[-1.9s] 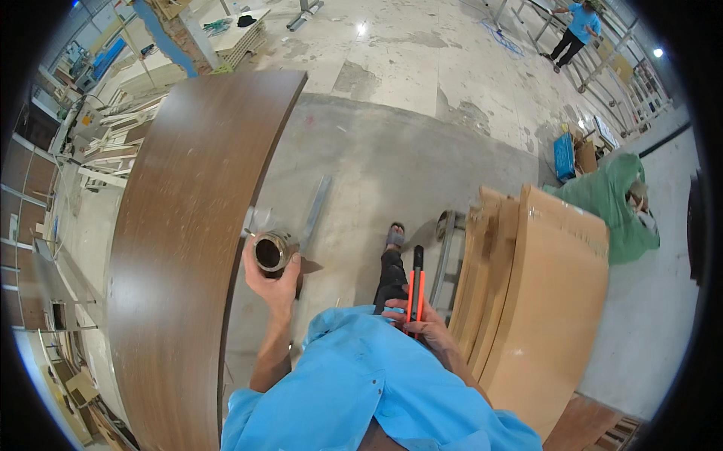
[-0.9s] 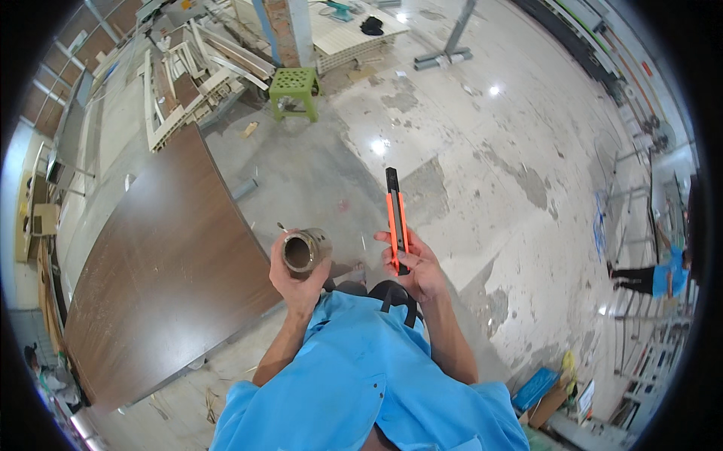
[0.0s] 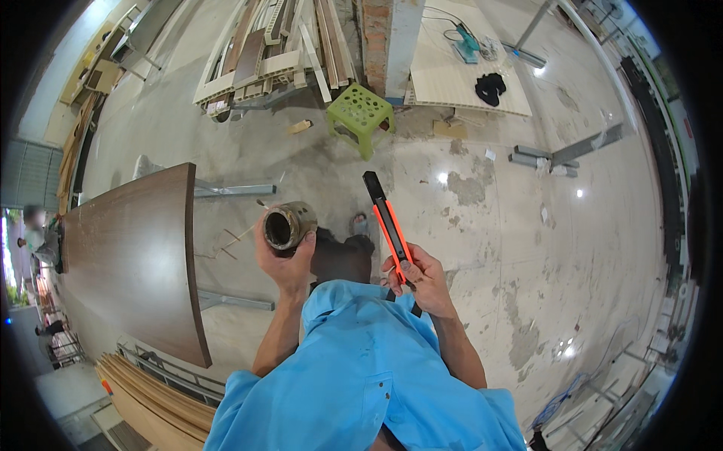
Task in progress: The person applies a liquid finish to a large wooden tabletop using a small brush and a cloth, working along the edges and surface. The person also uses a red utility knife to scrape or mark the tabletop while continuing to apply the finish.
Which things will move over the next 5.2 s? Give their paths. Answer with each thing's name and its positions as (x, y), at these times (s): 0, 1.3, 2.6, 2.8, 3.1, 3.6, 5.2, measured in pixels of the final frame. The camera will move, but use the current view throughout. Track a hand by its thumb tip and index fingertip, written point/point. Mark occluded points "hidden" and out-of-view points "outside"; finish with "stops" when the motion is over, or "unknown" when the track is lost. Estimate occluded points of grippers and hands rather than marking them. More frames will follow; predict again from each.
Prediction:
glass jar of finish: (288, 225) (286, 67) (286, 71) (286, 71) (281, 38) (287, 20) (286, 93)
red and black utility knife: (389, 229) (366, 37) (367, 35) (367, 33) (369, 55) (358, 60) outside
small white-handled brush: (263, 205) hidden hidden hidden hidden hidden (261, 97)
black cloth: (324, 250) (323, 77) (318, 76) (319, 77) (316, 53) (320, 43) hidden
left hand: (309, 233)/(275, 208) (303, 63)/(271, 64) (302, 66)/(272, 67) (303, 66)/(272, 69) (300, 36)/(265, 36) (307, 18)/(275, 18) (306, 85)/(268, 96)
right hand: (403, 258)/(390, 248) (392, 46)/(381, 51) (394, 39)/(383, 46) (394, 39)/(381, 46) (391, 52)/(383, 63) (389, 56)/(376, 69) unknown

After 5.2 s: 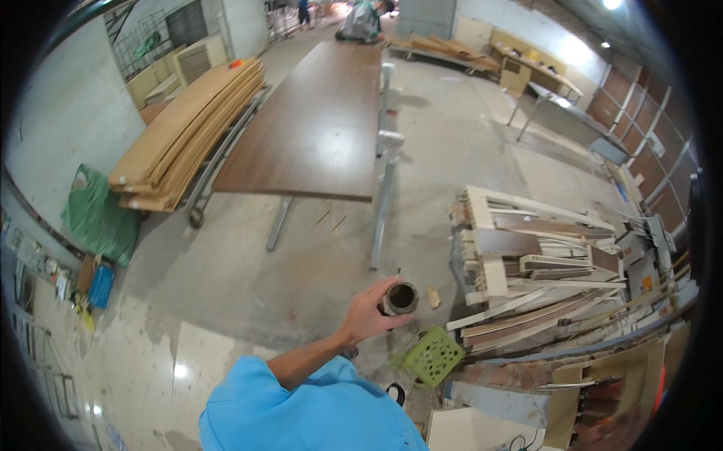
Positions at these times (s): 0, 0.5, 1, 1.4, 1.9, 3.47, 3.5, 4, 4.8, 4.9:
glass jar of finish: (399, 299) (391, 335) (297, 261) (242, 218) (202, 185) (203, 139) (204, 139) (207, 153) (203, 140) (199, 139)
small white-handled brush: (399, 274) (400, 306) (301, 237) (241, 206) (192, 179) (196, 137) (197, 137) (199, 152) (202, 136) (199, 135)
black cloth: hidden hidden (280, 286) (358, 200) (208, 180) (244, 153) (236, 160) (262, 128) (234, 187) (235, 188)
left hand: (406, 318)/(398, 281) (388, 358)/(398, 313) (304, 279)/(299, 240) (255, 228)/(241, 202) (218, 185)/(195, 182) (214, 140)/(199, 138) (214, 140)/(199, 139) (216, 151)/(201, 154) (207, 141)/(202, 137) (203, 143)/(201, 135)

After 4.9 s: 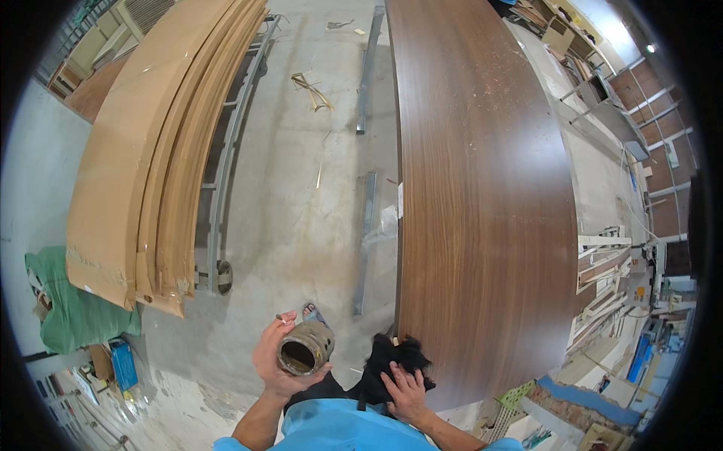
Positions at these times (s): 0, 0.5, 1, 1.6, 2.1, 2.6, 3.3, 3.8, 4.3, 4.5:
glass jar of finish: (305, 348) (246, 306) (227, 204) (277, 144) (269, 151) (250, 148) (260, 140) (291, 163) (294, 375) (304, 411)
small white-handled brush: (282, 319) (223, 271) (205, 172) (272, 111) (266, 119) (244, 117) (244, 113) (270, 124) (274, 348) (285, 389)
black cloth: (392, 364) (413, 249) (405, 92) (433, 237) (431, 209) (448, 273) (419, 86) (485, 165) (512, 273) (321, 271)
left hand: (332, 365)/(289, 321) (275, 324)/(230, 277) (257, 217)/(208, 182) (297, 167)/(273, 118) (288, 178)/(270, 124) (267, 167)/(248, 124) (284, 145)/(243, 126) (320, 180)/(266, 137) (313, 387)/(281, 351) (322, 418)/(293, 391)
right hand: (392, 397)/(385, 376) (397, 284)/(388, 252) (400, 111)/(395, 87) (404, 258)/(442, 247) (396, 226)/(441, 216) (420, 284)/(460, 271) (395, 101)/(423, 76) (479, 190)/(488, 172) (485, 288)/(490, 282) (338, 287)/(332, 273)

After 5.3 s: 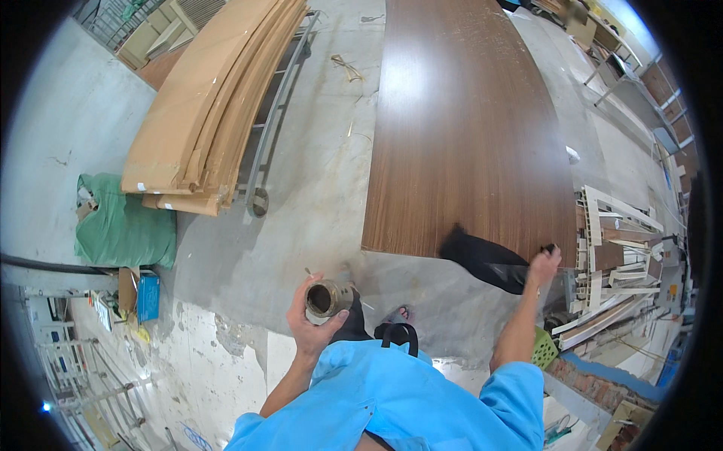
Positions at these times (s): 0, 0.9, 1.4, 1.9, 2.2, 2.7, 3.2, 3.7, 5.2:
glass jar of finish: (328, 299) (301, 305) (265, 272) (252, 279) (268, 284) (251, 292) (267, 286) (264, 271) (294, 277)
small white-handled brush: (310, 273) (278, 283) (249, 257) (229, 264) (246, 271) (230, 281) (246, 274) (246, 257) (276, 255)
black cloth: (488, 259) (370, 245) (384, 226) (349, 280) (391, 245) (363, 267) (378, 237) (411, 230) (377, 292)
thin beige edging strip: hidden hidden hidden (317, 211) (347, 218) (369, 326) (364, 268) (361, 231) (361, 231)
left hand: (347, 311)/(317, 277) (325, 314)/(284, 287) (286, 277)/(253, 259) (272, 280)/(236, 265) (288, 287)/(251, 271) (274, 290)/(234, 280) (285, 288)/(250, 273) (284, 275)/(249, 257) (315, 289)/(280, 261)
right hand: (542, 253)/(553, 244) (382, 188)/(387, 198) (365, 186)/(368, 187) (349, 335)/(352, 324) (381, 205)/(382, 196) (366, 325)/(363, 320) (377, 220)/(391, 207) (405, 160)/(390, 148) (369, 280)/(364, 275)

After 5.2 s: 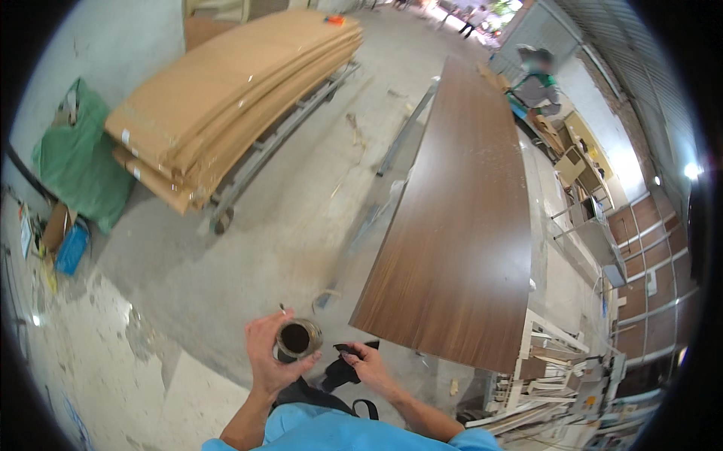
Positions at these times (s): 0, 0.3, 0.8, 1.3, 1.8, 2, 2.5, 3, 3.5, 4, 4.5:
glass jar of finish: (298, 338) (374, 375) (411, 386) (416, 386) (427, 403) (426, 404) (434, 419) (439, 424) (427, 404) (423, 403) (390, 392)
small white-handled brush: (284, 309) (375, 348) hidden hidden hidden hidden (452, 401) (457, 399) (462, 397) (442, 412) (428, 403)
black cloth: (348, 364) (357, 329) (382, 428) (386, 432) (397, 429) (400, 431) (414, 425) (420, 427) (376, 444) (370, 438) (363, 432)
left hand: (316, 355)/(289, 318) (378, 392)/(375, 355) (418, 395)/(417, 371) (426, 398)/(421, 373) (428, 417)/(435, 387) (425, 423)/(436, 389) (427, 439)/(447, 403) (431, 444)/(451, 410) (422, 420)/(434, 388) (412, 413)/(428, 390) (395, 408)/(393, 376)
right hand: (344, 352)/(338, 346) (398, 329)/(362, 335) (421, 365)/(390, 362) (418, 377)/(387, 371) (420, 383)/(413, 371) (420, 392)/(416, 383) (441, 401)/(434, 396) (445, 405)/(440, 397) (458, 405)/(457, 403) (446, 415)/(450, 415) (426, 411)/(425, 409)

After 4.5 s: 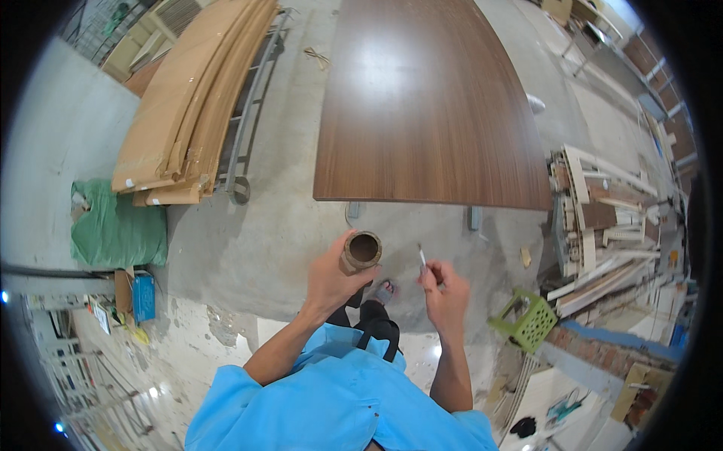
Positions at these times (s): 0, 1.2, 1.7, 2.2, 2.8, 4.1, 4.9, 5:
glass jar of finish: (360, 251) (328, 275) (318, 278) (301, 276) (285, 273) (296, 274) (324, 278) (325, 277)
small white-handled brush: (423, 258) (393, 216) (396, 217) (367, 215) (347, 214) (390, 216) (443, 221) (446, 221)
black cloth: (345, 307) (340, 258) (341, 258) (321, 254) (305, 253) (316, 256) (352, 257) (353, 257)
left hand: (376, 270)/(356, 231) (339, 289)/(328, 258) (328, 292)/(317, 262) (312, 288)/(299, 261) (298, 283)/(282, 258) (308, 285)/(294, 259) (337, 289)/(322, 260) (338, 290)/(323, 261)
right hand: (423, 269)/(424, 267) (399, 226)/(399, 224) (388, 223)/(389, 223) (364, 221)/(366, 223) (337, 222)/(339, 221) (390, 223)/(391, 222) (430, 226)/(430, 227) (433, 227)/(433, 227)

